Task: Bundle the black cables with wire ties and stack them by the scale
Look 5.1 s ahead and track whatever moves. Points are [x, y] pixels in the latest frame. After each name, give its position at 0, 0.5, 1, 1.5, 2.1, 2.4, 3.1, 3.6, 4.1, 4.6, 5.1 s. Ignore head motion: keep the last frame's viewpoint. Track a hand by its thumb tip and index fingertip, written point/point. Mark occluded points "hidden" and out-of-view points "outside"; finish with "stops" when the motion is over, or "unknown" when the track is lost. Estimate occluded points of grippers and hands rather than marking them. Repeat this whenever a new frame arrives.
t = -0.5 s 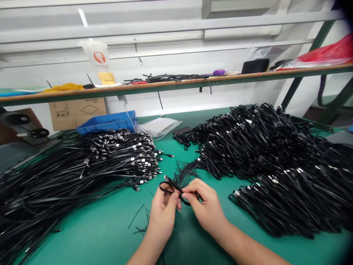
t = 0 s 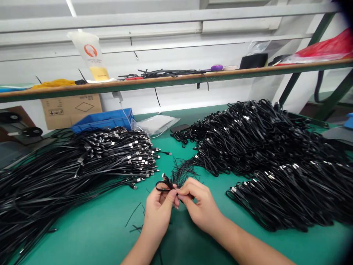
black USB cable: [174, 190] [175, 189] [174, 192] [174, 190] [178, 191] [167, 180] [169, 183] [177, 185] [176, 185] [177, 187] [177, 189]
black wire tie: hidden hidden hidden hidden hidden hidden hidden [190, 181] [183, 185] [177, 186] [177, 189]
left hand: [180, 189]/[174, 192] [180, 190]/[176, 192] [176, 190]/[176, 191] [174, 188]/[171, 182] [173, 191]/[179, 190] [162, 182]/[166, 184] [165, 184]/[168, 186] [173, 187]/[176, 191] [174, 187]/[176, 187] [179, 188]/[177, 189] [179, 189]/[176, 195]
right hand: [181, 193]/[179, 203] [178, 191]/[182, 196] [178, 195]/[184, 200] [177, 192]/[186, 197] [182, 193]/[184, 200] [199, 169]/[195, 169] [198, 182]/[193, 184] [193, 180]/[191, 181] [187, 183]/[188, 187] [183, 192]/[180, 195] [186, 197]/[175, 200]

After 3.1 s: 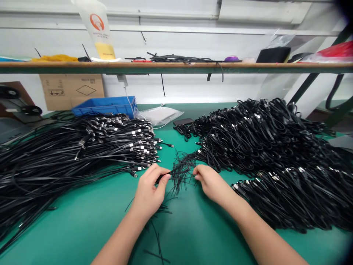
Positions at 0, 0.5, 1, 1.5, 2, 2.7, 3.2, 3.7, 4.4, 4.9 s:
black USB cable: [171, 173] [178, 177] [178, 176] [180, 178] [180, 180] [179, 188] [183, 191] [183, 188] [174, 183] [181, 189]
black wire tie: hidden [192, 174] [185, 177] [179, 178] [179, 180] [184, 184] [187, 187] [183, 188] [177, 181] [182, 191]
left hand: [167, 174]/[170, 176] [176, 178]/[178, 182] [177, 178]/[178, 178] [181, 179]/[179, 180] [182, 180]/[178, 185] [185, 187]/[181, 194] [183, 179]/[187, 189] [184, 186]/[182, 184] [180, 181]/[177, 181] [187, 193]/[177, 195]
right hand: [199, 176]/[194, 177] [195, 173]/[193, 174] [189, 175]/[190, 179] [185, 183]/[182, 186] [188, 189]/[178, 191] [183, 187]/[182, 190] [192, 180]/[188, 189] [187, 186]/[186, 188] [183, 188]/[180, 184] [186, 191]/[190, 200]

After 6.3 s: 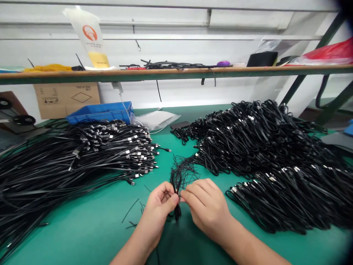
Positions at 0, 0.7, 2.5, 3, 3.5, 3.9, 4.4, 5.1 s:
black USB cable: [177, 197] [180, 202] outside hidden hidden hidden hidden hidden
black wire tie: [179, 196] [181, 203] hidden hidden hidden hidden hidden hidden
black USB cable: hidden hidden hidden [109, 208] [164, 154] [162, 129] [163, 174] [164, 180]
left hand: [181, 192]/[174, 198] [186, 200]/[185, 196] unknown
right hand: [186, 198]/[180, 199] [181, 202]/[171, 196] outside/[347, 153] [185, 219]/[168, 203] unknown

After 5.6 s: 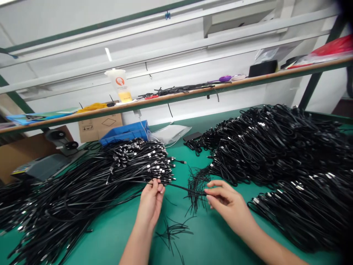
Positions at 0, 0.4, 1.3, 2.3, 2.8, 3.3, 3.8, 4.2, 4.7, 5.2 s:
black USB cable: [182, 188] [193, 187] [195, 198] [199, 205] [203, 201] [203, 201] [187, 188] [192, 189] [197, 193] [200, 195]
black wire tie: hidden hidden hidden hidden hidden hidden hidden [208, 194] [202, 195] [201, 197]
left hand: [159, 177]/[157, 182] [179, 184]/[176, 188] [195, 194]/[193, 196] [199, 201]/[199, 205] [200, 205]/[193, 183] [199, 207]/[203, 200] [185, 191]/[188, 190] [192, 192]/[193, 192] [197, 194]/[195, 193] [201, 196]/[200, 196]
right hand: [208, 196]/[205, 195] [220, 180]/[217, 175] [207, 199]/[203, 203] [201, 210]/[196, 209] [207, 202]/[205, 205] [207, 203]/[204, 203] [211, 202]/[211, 205] [217, 196]/[211, 200] [210, 193]/[206, 198] [208, 202]/[204, 202]

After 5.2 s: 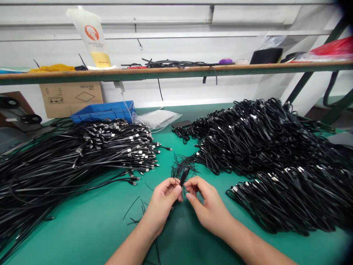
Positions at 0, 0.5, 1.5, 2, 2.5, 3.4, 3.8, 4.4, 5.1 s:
black USB cable: [181, 184] [182, 194] [186, 199] [186, 201] [182, 195] [182, 197] [185, 201] [186, 203] [195, 195]
black wire tie: [183, 186] [184, 190] [187, 197] [187, 204] [185, 196] [185, 198] [186, 205] [187, 206] hidden
left hand: [183, 185]/[182, 185] [190, 195]/[184, 199] [189, 196]/[187, 196] [193, 204]/[184, 203] [186, 194]/[183, 197] [186, 196]/[183, 199] [187, 201]/[184, 205] [191, 203]/[185, 203] [185, 195]/[180, 185]
right hand: [190, 191]/[185, 191] [190, 197]/[180, 194] [192, 195]/[187, 199] [190, 199]/[190, 206] [189, 200]/[189, 197] [188, 198]/[187, 194] [189, 204]/[194, 213] [188, 202]/[193, 213] [193, 198]/[187, 199]

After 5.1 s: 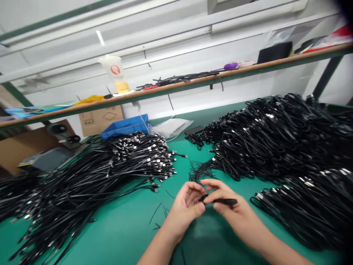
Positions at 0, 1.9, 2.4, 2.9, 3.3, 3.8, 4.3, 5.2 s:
black USB cable: [215, 200] outside hidden hidden hidden hidden hidden hidden
black USB cable: hidden hidden hidden [195, 175] [184, 163] [180, 183] [184, 184] [191, 179]
right hand: [213, 203]/[207, 205] outside unknown

